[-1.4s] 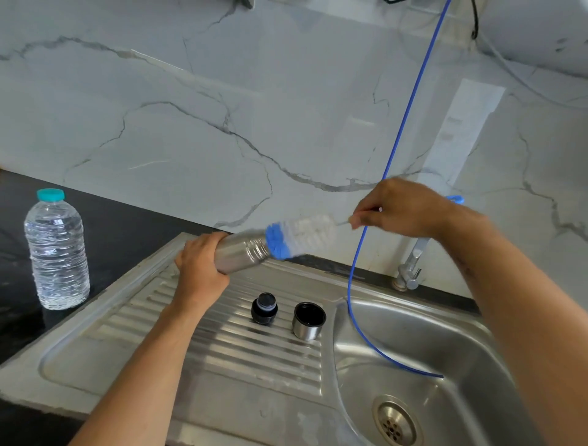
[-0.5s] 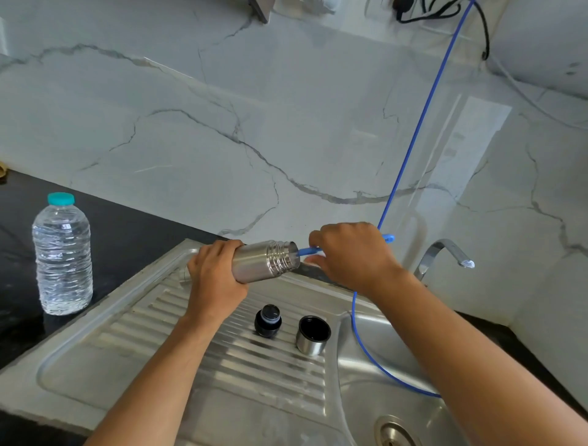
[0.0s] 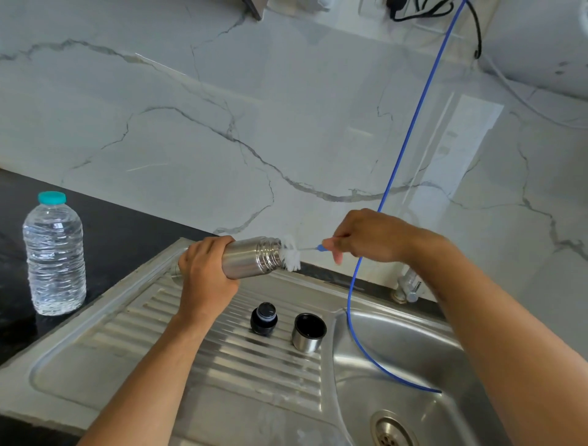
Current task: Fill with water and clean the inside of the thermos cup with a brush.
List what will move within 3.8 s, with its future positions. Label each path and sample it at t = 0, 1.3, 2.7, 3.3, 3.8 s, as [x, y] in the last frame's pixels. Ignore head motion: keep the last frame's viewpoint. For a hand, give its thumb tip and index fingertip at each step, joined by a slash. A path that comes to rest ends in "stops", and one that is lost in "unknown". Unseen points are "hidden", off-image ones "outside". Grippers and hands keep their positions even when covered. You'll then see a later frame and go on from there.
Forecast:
blue and white bottle brush: [291, 252] [302, 245] [289, 250] [291, 263] [293, 258]
right hand: [321, 241]/[338, 264] [291, 241]/[306, 239] [306, 258]/[317, 254] [297, 247]/[326, 267] [303, 256]/[321, 269]

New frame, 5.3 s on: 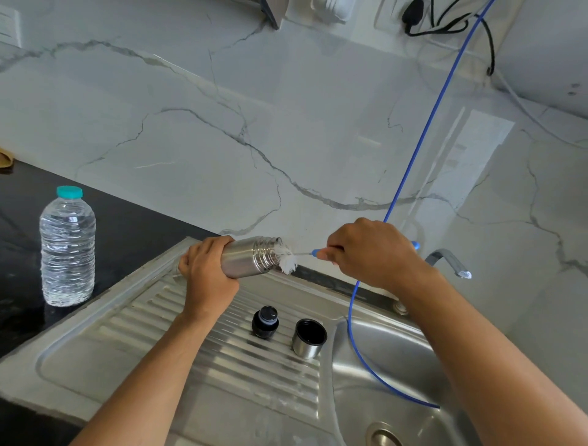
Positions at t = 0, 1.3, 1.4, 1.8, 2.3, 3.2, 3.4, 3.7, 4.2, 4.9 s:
stainless steel thermos body: [231, 259] [243, 264] [237, 265] [244, 267] [245, 266] [250, 270] [242, 266] [249, 271] stops
blue and white bottle brush: [287, 257] [302, 269] [292, 269] [302, 268] [303, 261] [309, 260] [299, 262] [307, 267] [308, 265] [300, 265]
left hand: [227, 279]/[233, 243] [239, 282]/[246, 249] [236, 283]/[244, 250] [242, 287]/[249, 252] [241, 284]/[248, 251] [246, 287]/[253, 253] [240, 286]/[247, 252] [243, 289]/[252, 254] [241, 285]/[251, 250] [247, 290]/[255, 256]
right hand: [317, 245]/[341, 259] [309, 262]/[329, 277] [317, 261]/[337, 274] [307, 261]/[330, 276] [309, 256]/[325, 260] [313, 251]/[326, 255] [334, 253]/[350, 257] [313, 261]/[336, 269] [315, 256]/[333, 263] [321, 258]/[342, 268]

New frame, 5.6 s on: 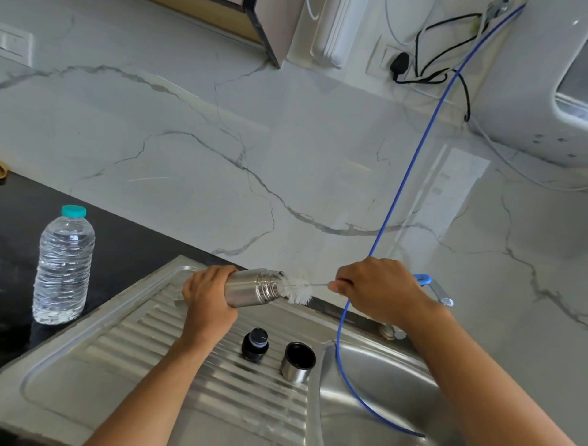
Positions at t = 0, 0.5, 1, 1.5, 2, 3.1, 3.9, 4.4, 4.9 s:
stainless steel thermos body: [233, 290] [236, 294] [235, 292] [231, 291] [231, 293] [231, 293] [230, 293] [222, 290] [209, 279]
blue and white bottle brush: [300, 287] [337, 280] [342, 274] [343, 279] [344, 271] [348, 280] [352, 281] [364, 279] [334, 277]
left hand: [225, 312]/[235, 276] [226, 317]/[236, 279] [224, 317]/[236, 280] [221, 317]/[229, 279] [221, 319]/[230, 281] [222, 319]/[232, 282] [220, 318]/[231, 282] [216, 316]/[221, 277] [214, 301]/[205, 269]
right hand: [331, 277]/[344, 285] [369, 262]/[385, 275] [380, 256]/[398, 274] [369, 268]/[388, 279] [365, 257]/[379, 272] [368, 272]/[387, 287] [371, 273]/[385, 290] [383, 276]/[396, 298] [345, 289]/[347, 305]

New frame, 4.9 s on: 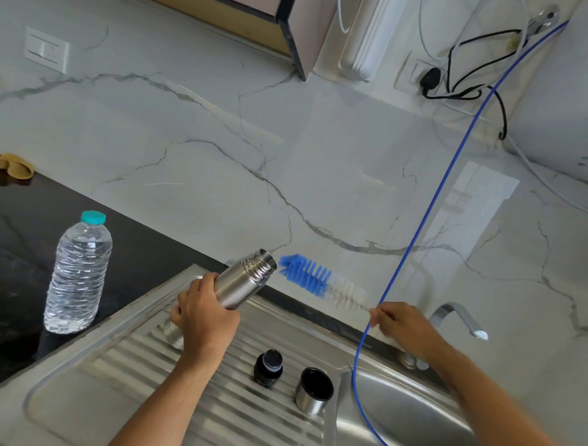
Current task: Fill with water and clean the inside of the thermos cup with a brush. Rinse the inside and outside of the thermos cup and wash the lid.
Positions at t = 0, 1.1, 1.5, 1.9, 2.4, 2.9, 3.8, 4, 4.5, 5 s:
stainless steel thermos body: [223, 293] [225, 285] [238, 283] [316, 313] [454, 427] outside outside outside [439, 443] [429, 434]
blue and white bottle brush: [351, 296] [285, 293] [273, 287] stops
left hand: [227, 317]/[220, 282] [236, 309]/[226, 278] [258, 304]/[240, 275] [341, 341]/[321, 305] outside/[379, 438] outside stops
right hand: [367, 313]/[369, 330] [298, 298]/[302, 293] [265, 293]/[267, 264] [309, 315]/[323, 287] [430, 415]/[450, 380] outside/[429, 407] outside/[402, 420] outside/[401, 419] outside/[392, 423] outside/[384, 421]

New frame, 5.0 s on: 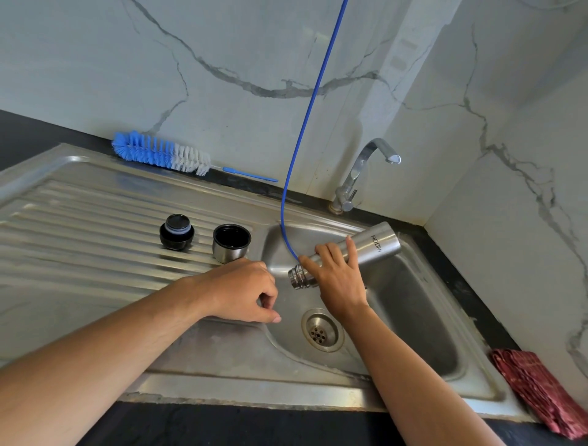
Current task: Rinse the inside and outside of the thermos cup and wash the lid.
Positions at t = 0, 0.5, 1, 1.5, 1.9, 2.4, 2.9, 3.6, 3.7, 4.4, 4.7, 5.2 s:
left hand: [283, 318]/[265, 310] [283, 318]/[264, 311] [298, 299]/[292, 289] [342, 186]/[338, 179] [362, 192]/[357, 193] [333, 201]/[332, 200] stops
right hand: [332, 284]/[308, 256] [333, 291]/[306, 262] [323, 265]/[331, 227] [335, 241]/[353, 225] [331, 239]/[350, 225] [331, 239]/[354, 225] stops

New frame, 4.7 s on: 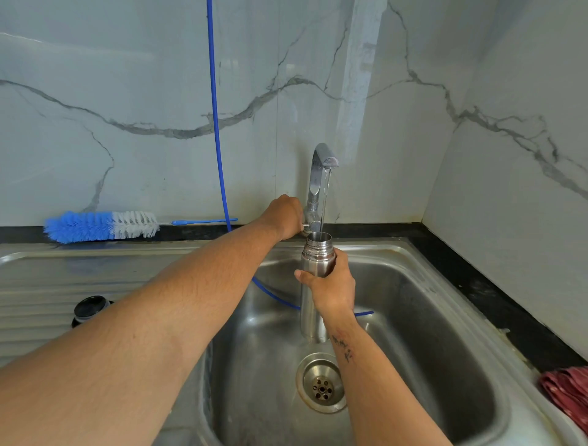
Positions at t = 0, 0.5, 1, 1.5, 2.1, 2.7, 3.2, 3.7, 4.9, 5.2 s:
stainless steel thermos body: [316, 289] [317, 289] [316, 289] [317, 290] [318, 290] [315, 282] [307, 291] [301, 299] [299, 293] [305, 296]
chrome faucet handle: [306, 225] [306, 226] [305, 226] [309, 221] [317, 217] stops
left hand: [300, 229]/[297, 228] [299, 227]/[296, 228] [294, 228]/[294, 230] [303, 214]/[301, 216] [320, 210]/[317, 209] [286, 350]/[276, 353] [256, 391]/[244, 384] [246, 442]/[208, 426] outside/[210, 433] outside/[211, 430]
right hand: [296, 274]/[325, 249] [297, 273]/[326, 249] [296, 273]/[326, 249] [297, 272]/[326, 249] [300, 271]/[329, 250] [294, 269]/[324, 251] [288, 278]/[314, 262] [284, 276]/[310, 259] [282, 279]/[308, 263] [280, 287]/[304, 261]

